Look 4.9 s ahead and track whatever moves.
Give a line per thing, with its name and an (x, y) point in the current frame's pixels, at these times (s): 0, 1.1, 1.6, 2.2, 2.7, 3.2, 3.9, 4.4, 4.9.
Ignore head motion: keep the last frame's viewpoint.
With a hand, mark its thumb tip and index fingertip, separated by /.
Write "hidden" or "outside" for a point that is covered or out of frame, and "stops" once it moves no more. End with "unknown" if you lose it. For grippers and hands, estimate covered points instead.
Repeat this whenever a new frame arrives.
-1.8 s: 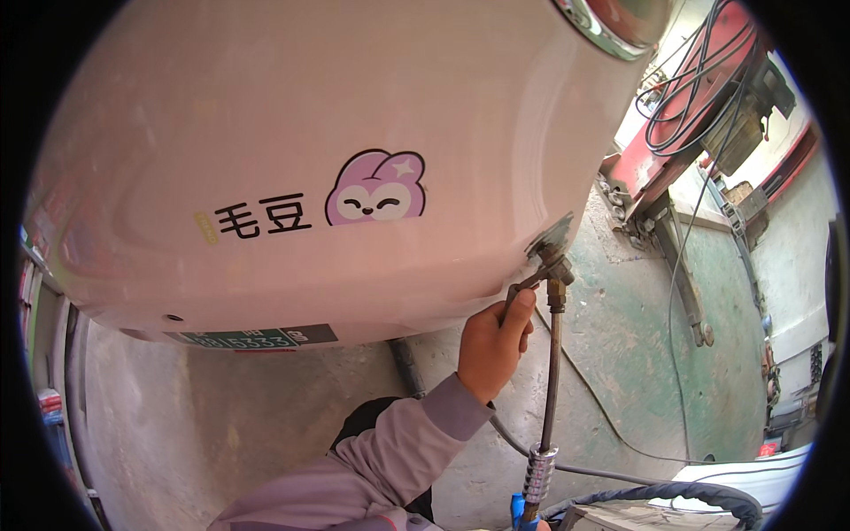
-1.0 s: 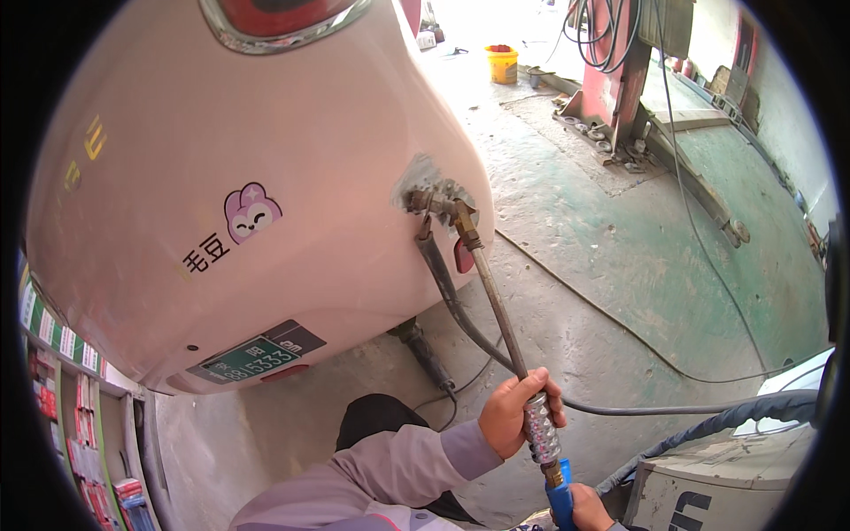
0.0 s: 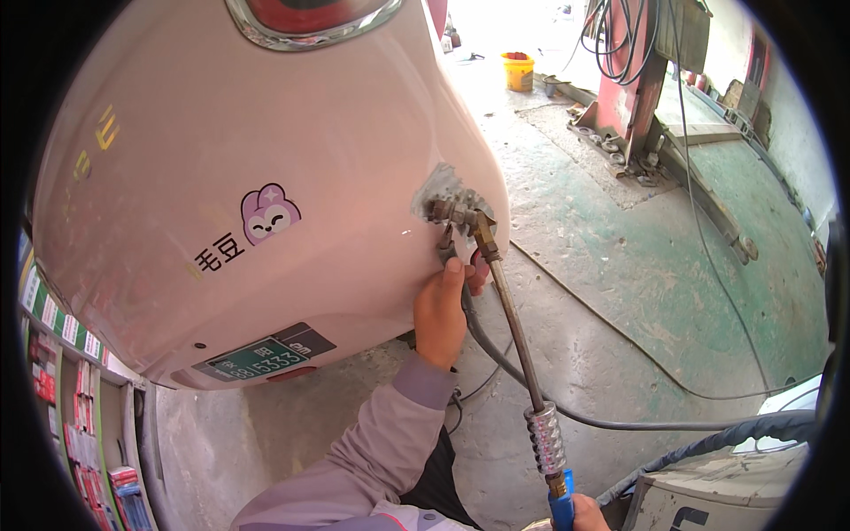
slide hammer dent puller with blue handle: (525, 358) (528, 362) (523, 356) (540, 377) (531, 361) (526, 354) (524, 356) (519, 342) (520, 341)
left hand: (448, 262)/(475, 274) (448, 257)/(478, 283) (539, 376)/(547, 390) (577, 425)/(578, 437) (551, 387)/(574, 406) (546, 381)/(564, 403) (541, 375)/(561, 403) (532, 334)/(548, 362) (541, 336)/(552, 366)

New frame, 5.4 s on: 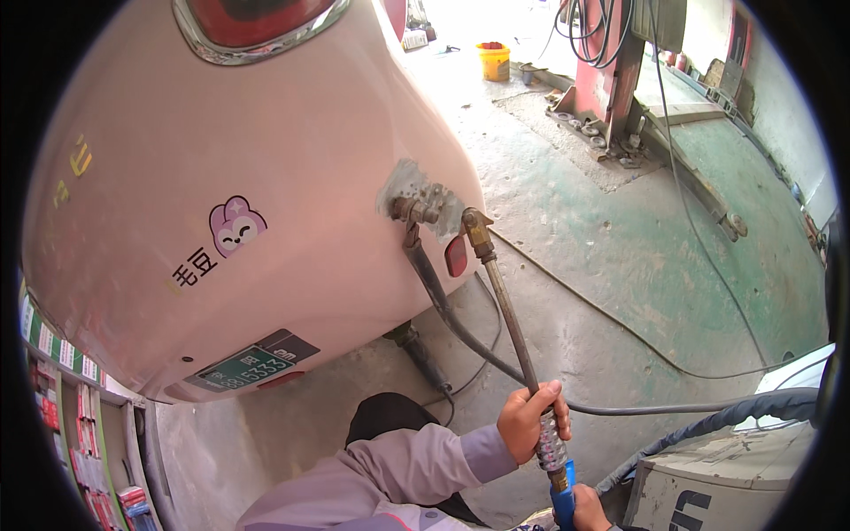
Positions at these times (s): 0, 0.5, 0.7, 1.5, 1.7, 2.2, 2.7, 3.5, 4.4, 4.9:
slide hammer dent puller with blue handle: (522, 356) (508, 349) (501, 347) (497, 346) (500, 346) (510, 339) (507, 339) (506, 327) (512, 330) (513, 325)
left hand: (551, 385)/(555, 412) (536, 373)/(544, 405) (534, 372)/(541, 404) (529, 373)/(538, 404) (529, 370)/(547, 395) (504, 303)/(504, 356) (502, 300)/(499, 353) (515, 298)/(513, 346) (527, 298)/(523, 344) (525, 294)/(523, 341)
right hand: (571, 492)/(563, 498) (569, 485)/(562, 493) (567, 485)/(561, 491) (567, 488)/(562, 487) (570, 485)/(567, 483) (574, 483)/(572, 479) (577, 477)/(579, 473) (611, 459)/(614, 464) (633, 451)/(629, 444) (639, 450)/(638, 443)

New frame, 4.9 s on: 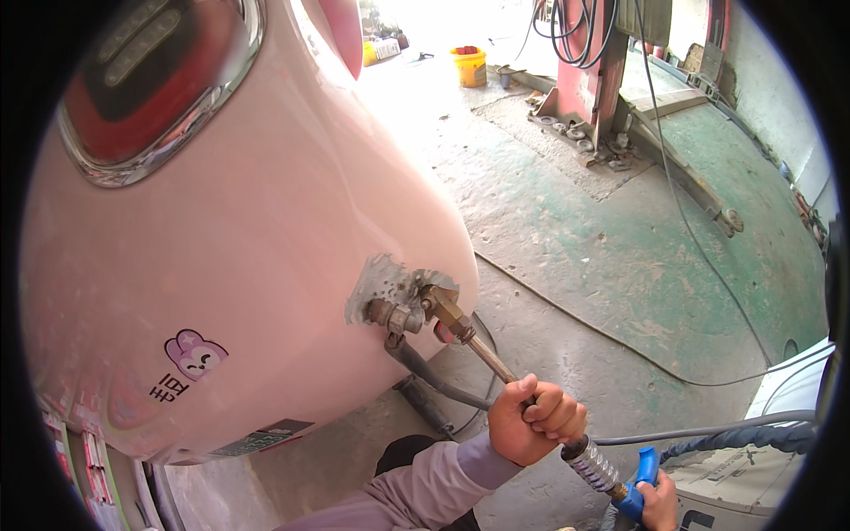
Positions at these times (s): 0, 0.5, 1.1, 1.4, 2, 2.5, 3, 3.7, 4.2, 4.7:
slide hammer dent puller with blue handle: (513, 382) (516, 382) (521, 388) (519, 389) (558, 413) (524, 390) stops
left hand: (526, 373)/(525, 418) (528, 380)/(548, 422) (566, 400)/(573, 437) (562, 406)/(569, 440) (601, 440)/(608, 472) (561, 410)/(588, 453) (560, 409)/(584, 454) (544, 385)/(566, 431) (576, 426)/(584, 452) (581, 427)/(587, 456)
right hand: (644, 483)/(643, 473) (653, 481)/(658, 471) (650, 489)/(655, 485) (647, 488)/(651, 486) (655, 505)/(650, 498) (642, 488)/(644, 476) (643, 483)/(641, 474) (646, 480)/(643, 474) (642, 481)/(642, 475) (637, 485)/(639, 476)

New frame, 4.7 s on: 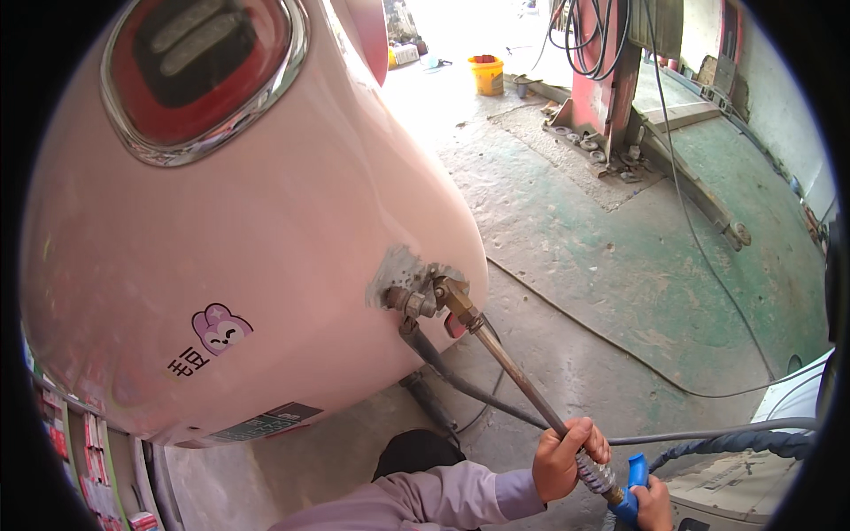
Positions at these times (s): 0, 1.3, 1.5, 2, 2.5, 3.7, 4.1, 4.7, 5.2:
slide hammer dent puller with blue handle: (529, 388) (527, 386) (528, 386) (524, 388) (522, 397) (515, 391) stops
left hand: (581, 423)/(585, 451) (572, 418)/(590, 444) (500, 377)/(545, 386) (478, 340)/(512, 391) (495, 365)/(526, 384) (496, 366)/(522, 381) (561, 409)/(573, 423) (570, 422)/(574, 445) (562, 403)/(572, 426)
right hand: (635, 489)/(636, 481) (637, 489)/(642, 488) (635, 491)/(639, 490) (618, 497)/(622, 496) (608, 502)/(608, 501) (616, 494)/(619, 495) (621, 491)/(624, 492) (612, 503)/(616, 499) (619, 493)/(621, 496)

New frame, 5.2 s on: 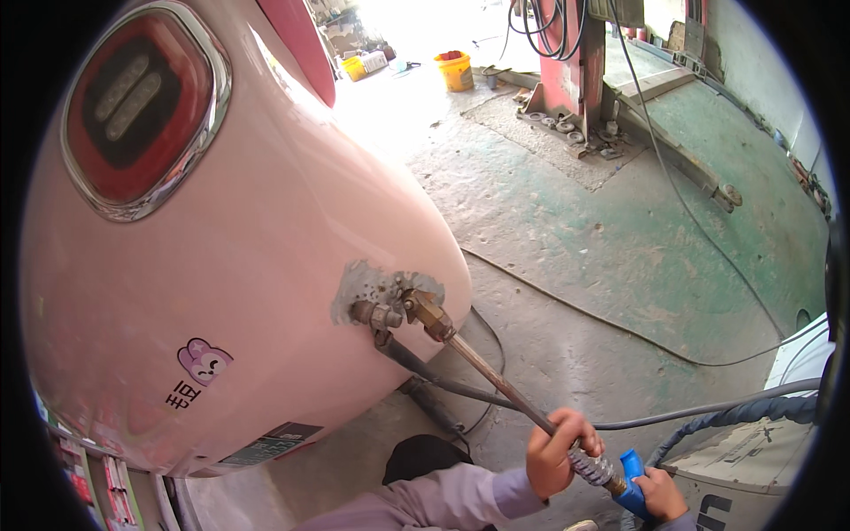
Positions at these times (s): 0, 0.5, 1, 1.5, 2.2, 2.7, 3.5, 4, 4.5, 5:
slide hammer dent puller with blue handle: (510, 392) (504, 392) (502, 397) (510, 403) (531, 429) (532, 427) (529, 408) (539, 406) (564, 393) (570, 385)
left hand: (559, 401)/(573, 424) (438, 342)/(484, 384) (449, 349)/(486, 387) (465, 347)/(486, 386) (520, 373)/(545, 391) (503, 363)/(523, 389) (498, 363)/(519, 386) (511, 349)/(514, 393) (528, 348)/(533, 384) (531, 343)/(537, 379)
right hand: (636, 480)/(638, 482) (630, 485)/(636, 485) (602, 509)/(595, 509) (596, 507)/(592, 516) (584, 520)/(580, 527) (590, 514)/(588, 526) (594, 508)/(594, 517) (609, 502)/(608, 511) (649, 485)/(646, 492) (662, 473)/(655, 482)

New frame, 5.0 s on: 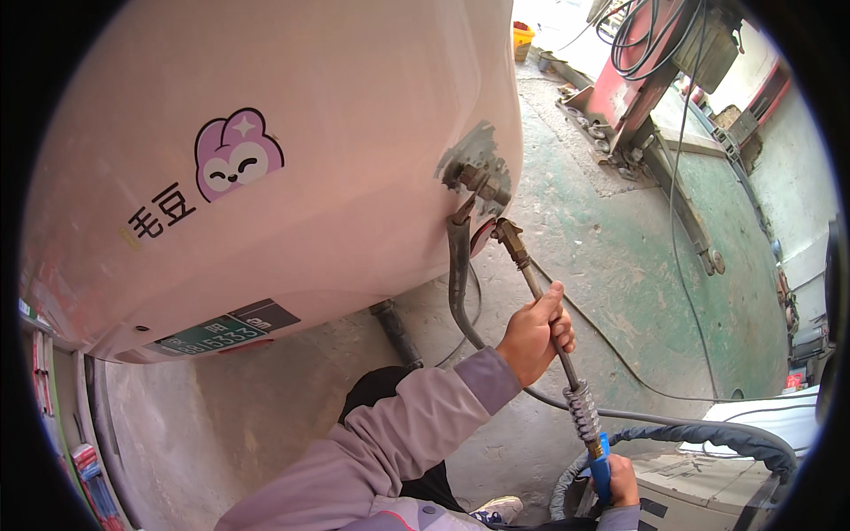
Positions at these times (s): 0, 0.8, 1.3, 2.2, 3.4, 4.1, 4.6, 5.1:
slide hammer dent puller with blue handle: (558, 342) (565, 335) (567, 332) (581, 338) (569, 331) (577, 323) stops
left hand: (554, 283)/(550, 318) (559, 276)/(554, 312) (558, 279)/(557, 305) (576, 312)/(585, 314) (568, 300)/(567, 309) (571, 291)/(572, 303) stops
right hand: (606, 460)/(597, 468) (627, 447)/(620, 453) (635, 443)/(628, 450) (627, 449)/(619, 454) (634, 434)/(623, 440) (638, 415)/(629, 422) stops

